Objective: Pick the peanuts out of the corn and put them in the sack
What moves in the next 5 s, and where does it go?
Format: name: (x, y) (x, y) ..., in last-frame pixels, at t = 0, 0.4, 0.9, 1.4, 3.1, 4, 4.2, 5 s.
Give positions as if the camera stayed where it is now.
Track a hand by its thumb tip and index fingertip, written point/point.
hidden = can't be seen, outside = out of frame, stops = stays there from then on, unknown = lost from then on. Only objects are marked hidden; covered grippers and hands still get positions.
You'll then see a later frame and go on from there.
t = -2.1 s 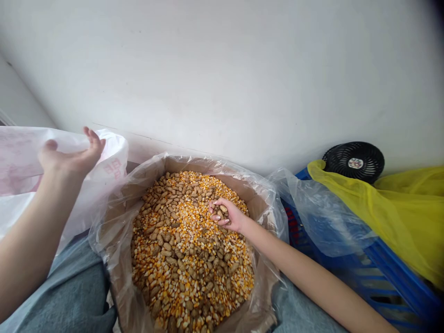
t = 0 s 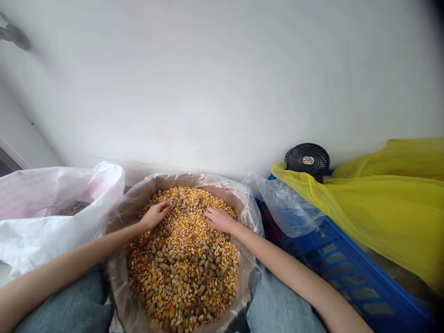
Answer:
left hand: (171, 209)/(173, 208) (170, 240)/(172, 236) (170, 212)/(169, 217) (164, 205)/(166, 207) (166, 206)/(168, 210) (170, 211)/(169, 210) (171, 213)/(170, 210) (163, 199)/(163, 202)
right hand: (207, 220)/(204, 219) (213, 220)/(209, 220) (215, 211)/(210, 209) (214, 214)/(210, 217) (216, 203)/(221, 210) (210, 206)/(212, 206) (211, 203)/(214, 208) (215, 200)/(221, 209)

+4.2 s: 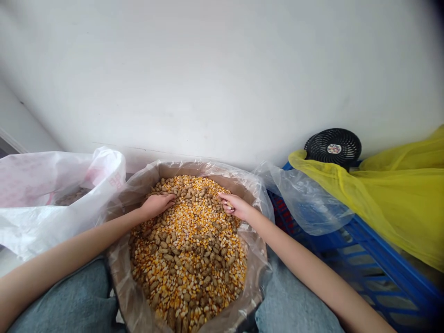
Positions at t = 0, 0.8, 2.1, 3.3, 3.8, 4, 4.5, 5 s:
handful of peanuts: hidden (159, 197) (160, 206) hidden hidden hidden (159, 200) (159, 196)
left hand: (175, 203)/(175, 200) (166, 189)/(166, 192) (170, 197)/(166, 203) (171, 207)/(170, 205) (171, 206)/(171, 204) (171, 208)/(169, 208) (168, 190)/(167, 196) (163, 182)/(164, 193)
right hand: (218, 194)/(221, 199) (223, 191)/(229, 200) (224, 196)/(223, 205) (226, 210)/(224, 203) (223, 203)/(225, 209) (223, 197)/(225, 205) (223, 191)/(228, 199) (214, 226)/(217, 224)

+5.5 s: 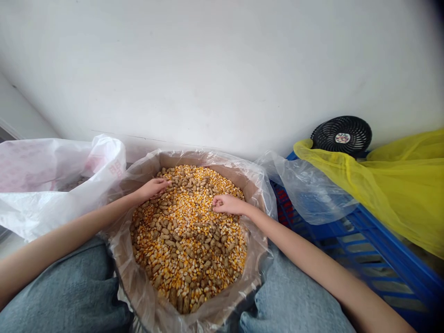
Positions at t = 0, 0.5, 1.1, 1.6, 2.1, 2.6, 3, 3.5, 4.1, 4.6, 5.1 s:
handful of peanuts: (231, 191) (230, 190) hidden hidden (227, 193) (224, 201) (224, 202) (224, 203) (230, 191) (226, 201) (222, 204)
left hand: (173, 184)/(167, 191) (174, 192)/(170, 197) (172, 185)/(172, 187) (172, 205)/(168, 202) (168, 183)/(166, 186) (168, 177)/(167, 184) (177, 199)/(175, 198) (179, 196)/(175, 198) (169, 180)/(171, 182) (173, 183)/(171, 191) (165, 208)/(167, 207)
right hand: (215, 211)/(215, 209) (229, 183)/(225, 185) (213, 204)/(212, 203) (211, 214)/(210, 210) (224, 185)/(220, 188) (215, 190)/(218, 199) (217, 197)/(218, 196) (216, 193)/(218, 198) (225, 178)/(225, 185) (214, 190)/(219, 198) (203, 221)/(201, 215)

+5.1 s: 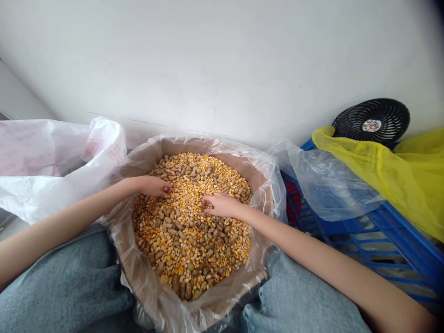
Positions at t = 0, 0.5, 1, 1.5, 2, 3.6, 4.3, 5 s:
handful of peanuts: (166, 184) (164, 187) (164, 174) (165, 175) (164, 187) hidden hidden hidden
left hand: (167, 197)/(169, 196) (178, 180)/(173, 189) (171, 167)/(179, 170) (172, 163)/(180, 170) (181, 180)/(172, 189) (86, 139)/(82, 138) (169, 205)/(175, 204) (173, 206)/(175, 206)
right hand: (206, 211)/(205, 205) (214, 189)/(213, 191) (216, 179)/(216, 189) (215, 180)/(216, 190) (210, 192)/(211, 200) (213, 184)/(218, 194) (211, 195)/(210, 201) (216, 217)/(217, 217)

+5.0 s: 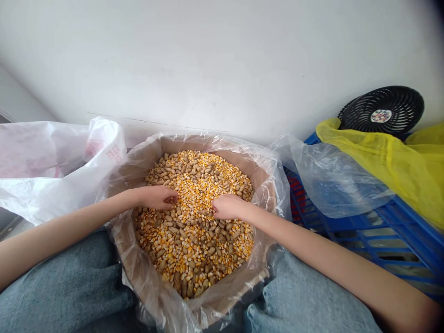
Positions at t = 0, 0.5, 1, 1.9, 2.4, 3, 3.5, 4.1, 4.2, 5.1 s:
handful of peanuts: (227, 192) (229, 187) (229, 190) (224, 190) (221, 190) (221, 194) hidden hidden hidden (212, 201)
handful of peanuts: hidden (166, 184) hidden hidden (170, 184) (166, 191) hidden hidden hidden (169, 194)
left hand: (173, 205)/(175, 204) (176, 177)/(168, 183) (181, 205)/(182, 205) (184, 198)/(178, 203) (176, 174)/(179, 181) (181, 183)/(184, 184) (178, 215)/(182, 215) (183, 222)/(182, 221) (185, 215)/(184, 216) (182, 189)/(183, 192)
right hand: (217, 215)/(218, 215) (221, 176)/(223, 185) (221, 181)/(218, 183) (201, 210)/(203, 213) (219, 180)/(212, 182) (213, 180)/(211, 190) (202, 218)/(197, 217) (194, 226)/(193, 219) (193, 220)/(193, 217) (205, 192)/(200, 198)

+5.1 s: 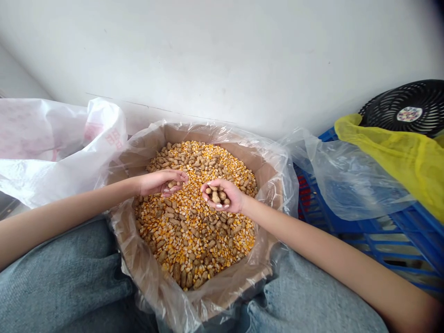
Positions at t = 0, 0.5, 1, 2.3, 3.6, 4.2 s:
handful of peanuts: (217, 195) (210, 211) hidden (215, 194) (214, 200) (214, 193)
handful of peanuts: (171, 185) (169, 193) hidden hidden hidden (166, 169)
left hand: (185, 180)/(186, 184) (182, 192)/(182, 194) (173, 213)/(179, 210) (163, 205)/(166, 207) (158, 196)/(156, 195) (174, 163)/(180, 172)
right hand: (210, 185)/(204, 191) (197, 205)/(196, 207) (194, 219)/(192, 211) (207, 185)/(206, 188) (204, 190)/(202, 193) (207, 181)/(205, 185)

